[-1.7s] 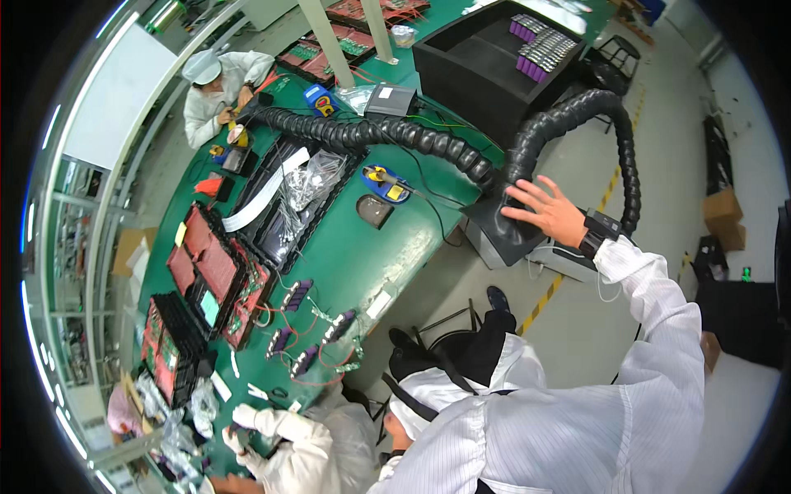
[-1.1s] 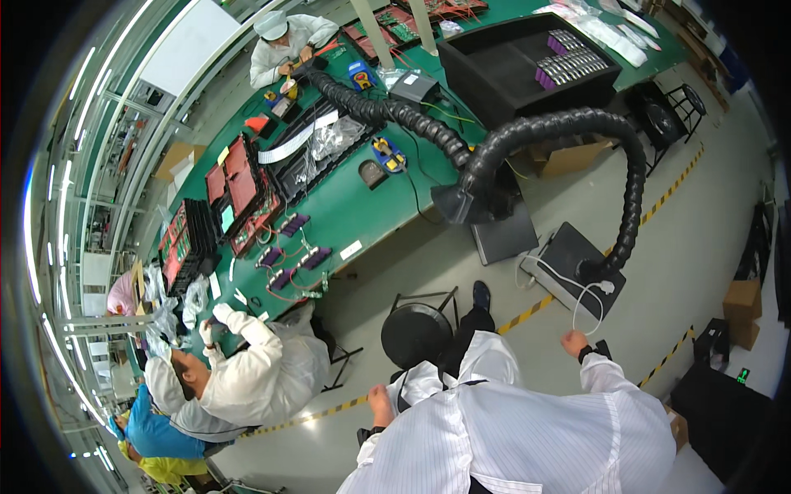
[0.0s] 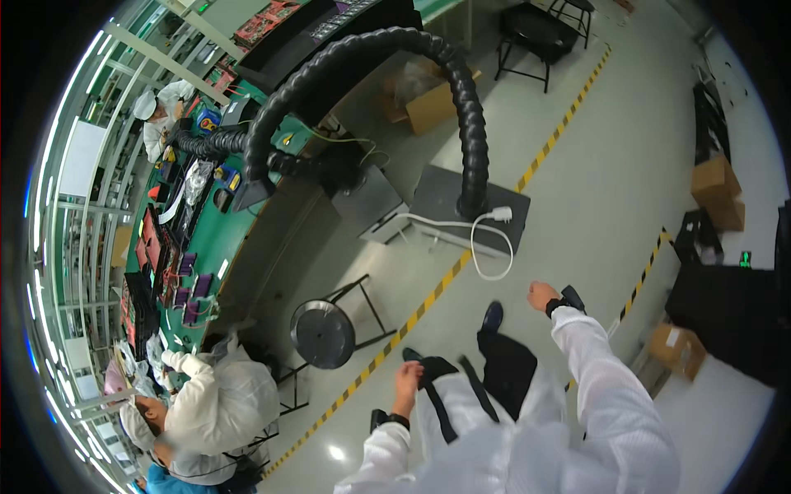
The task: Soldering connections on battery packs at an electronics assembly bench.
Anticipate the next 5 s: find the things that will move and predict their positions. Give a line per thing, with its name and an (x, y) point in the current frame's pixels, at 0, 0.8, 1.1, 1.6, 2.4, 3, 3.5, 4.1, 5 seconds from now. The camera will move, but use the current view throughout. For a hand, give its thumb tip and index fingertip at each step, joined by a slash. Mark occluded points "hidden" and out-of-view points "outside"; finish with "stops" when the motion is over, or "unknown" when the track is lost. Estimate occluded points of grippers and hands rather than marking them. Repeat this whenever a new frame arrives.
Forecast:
white power plug with cord: (501, 215) (502, 225) (566, 215) (617, 152) (584, 137) (463, 3) (442, 23) (414, 50) hidden
left hand: (414, 364)/(418, 362) (502, 285)/(499, 282) (553, 258)/(531, 256) (594, 190)/(588, 184) (547, 223)/(540, 224) (457, 101)/(430, 106) (432, 88)/(401, 92) (450, 67)/(439, 63) (444, 100)/(435, 102)
right hand: (529, 297)/(531, 292) (507, 235)/(503, 223) (571, 222)/(562, 209) (625, 150)/(614, 147) (591, 135)/(573, 129) (475, 16)/outside unknown

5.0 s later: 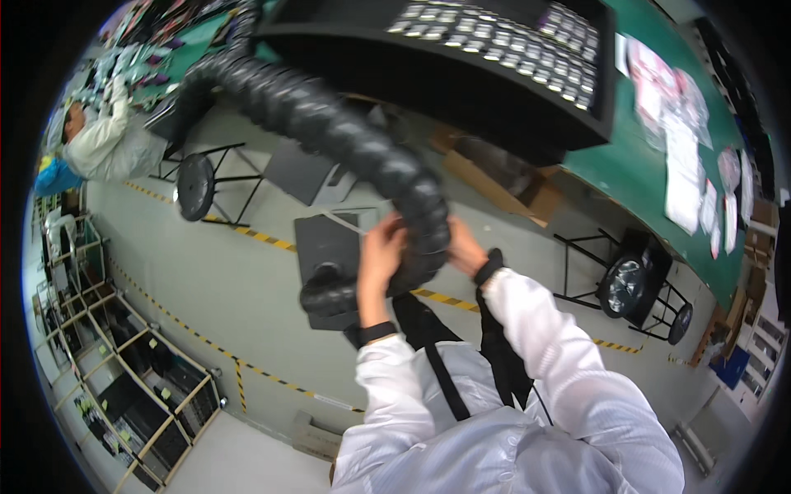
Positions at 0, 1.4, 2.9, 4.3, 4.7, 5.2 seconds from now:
white power plug with cord: hidden (611, 148) (610, 177) hidden (629, 159) hidden
gray and white fume extractor unit: (334, 266) (346, 252) (302, 295) (317, 252) stops
left hand: (395, 236)/(395, 220) (431, 277)/(426, 271) (362, 257)/(358, 254) (382, 236)/(384, 244) stops
right hand: (417, 227)/(408, 224) (611, 144)/(617, 142) (615, 171)/(616, 160) (619, 139)/(626, 133) stops

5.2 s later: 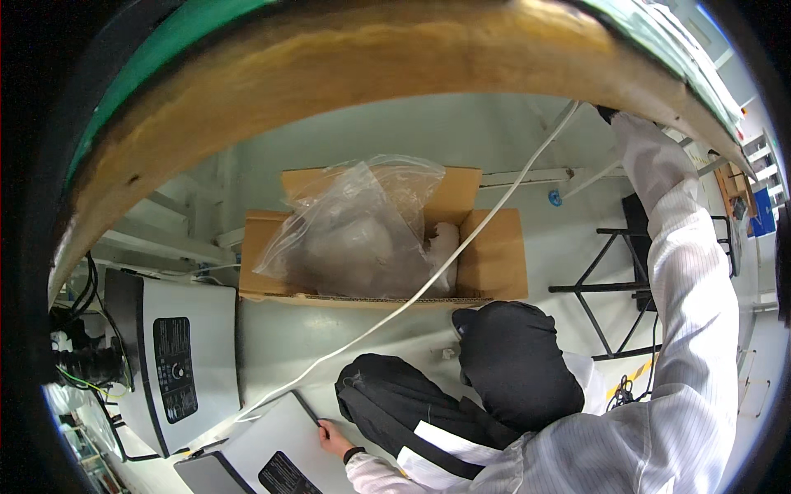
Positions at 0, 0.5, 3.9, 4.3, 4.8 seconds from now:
gray and white fume extractor unit: (266, 454) (267, 452) outside stops
left hand: (321, 420)/(332, 426) (321, 420)/(332, 429) outside outside unknown

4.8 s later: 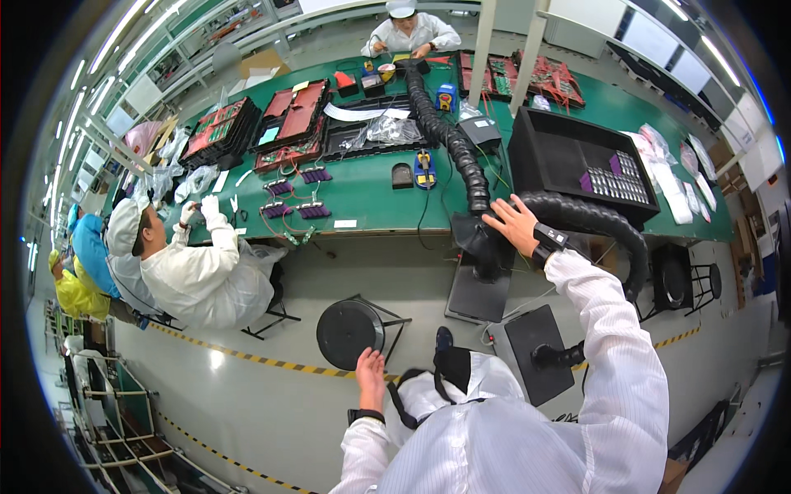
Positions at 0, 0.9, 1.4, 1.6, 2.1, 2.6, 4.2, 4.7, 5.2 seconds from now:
black flexible extractor hose with hood: (587, 215) (586, 219) (592, 217) (583, 218) (562, 203) (537, 189) (531, 184) (539, 207) (522, 182)
left hand: (370, 356)/(367, 348) (469, 216)/(491, 226) (474, 225)/(488, 229) (471, 218)/(484, 221) (432, 174)/(445, 176) (416, 147)/(425, 147) (441, 166)/(449, 162) (429, 169)/(434, 169) (446, 174)/(452, 173)
right hand: (504, 231)/(483, 217) (512, 220)/(498, 203) (517, 222)/(507, 184) (590, 246)/(609, 199) (591, 235)/(607, 209) (573, 232)/(587, 205) (569, 223)/(575, 191) (551, 220)/(559, 187) (532, 196)/(540, 155)

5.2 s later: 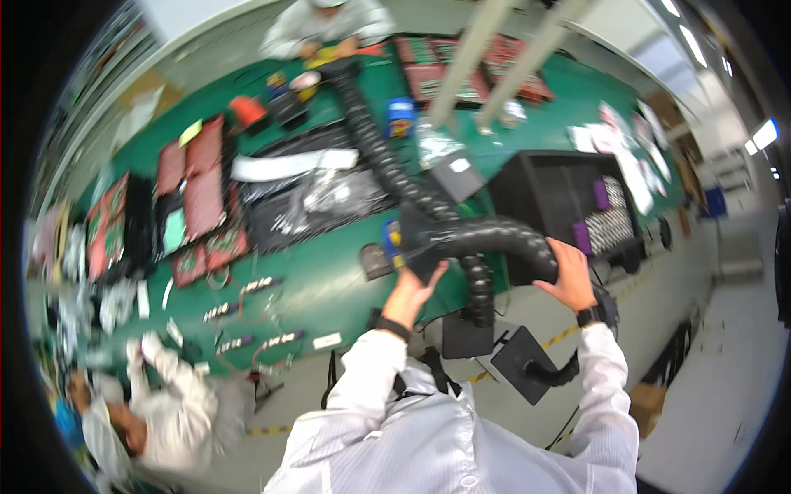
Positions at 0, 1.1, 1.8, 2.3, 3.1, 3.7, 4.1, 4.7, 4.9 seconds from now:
black flexible extractor hose with hood: (509, 237) (498, 235) (501, 235) (497, 236) (495, 231) (563, 289) (573, 300) (552, 284) (584, 308)
left hand: (427, 252)/(432, 246) (440, 246)/(441, 238) (432, 247)/(439, 244) (406, 270)/(413, 260) (342, 307)/(339, 293) (434, 270)/(455, 227) (437, 266)/(456, 223) (437, 302)/(467, 235) (437, 311)/(475, 239)
right hand: (542, 287)/(554, 241) (536, 275)/(540, 230) (536, 275)/(542, 230) (533, 278)/(542, 228) (518, 263)/(523, 221) (500, 268)/(509, 231) (519, 289)/(547, 265) (565, 355)/(598, 349) (573, 336)/(602, 329)

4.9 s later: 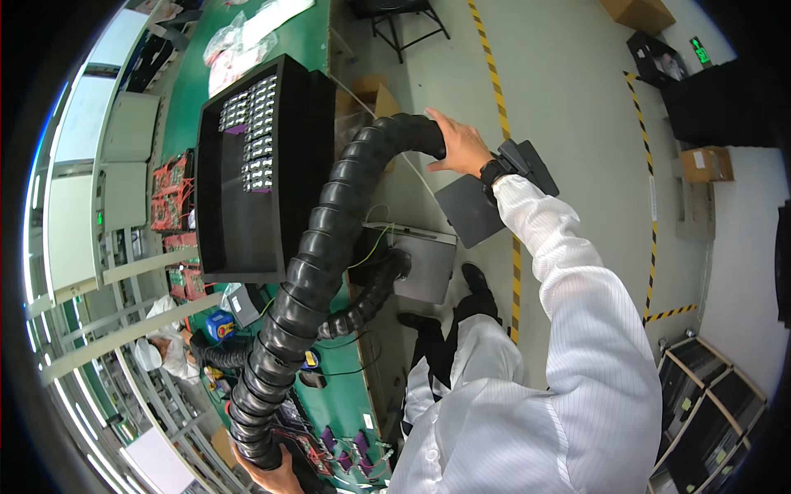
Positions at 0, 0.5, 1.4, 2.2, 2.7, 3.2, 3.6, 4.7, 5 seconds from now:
black flexible extractor hose with hood: (336, 216) (321, 232) (310, 323) (302, 344) (301, 333) (286, 313) (281, 290) (271, 278) (292, 248)
left hand: (277, 449)/(230, 440) (239, 465)/(192, 463) (219, 461)/(179, 465) (227, 467)/(192, 471) (238, 473)/(202, 477) (237, 465)/(200, 471) (229, 449)/(195, 456) (224, 441)/(197, 451) (263, 432)/(249, 446)
right hand: (430, 163)/(430, 107) (424, 166)/(419, 131) (431, 222)/(411, 191) (427, 221)/(405, 194) (420, 202)/(402, 171) (405, 179)/(394, 144) (394, 165)/(385, 129) (382, 166)/(374, 129) (404, 166)/(400, 129)

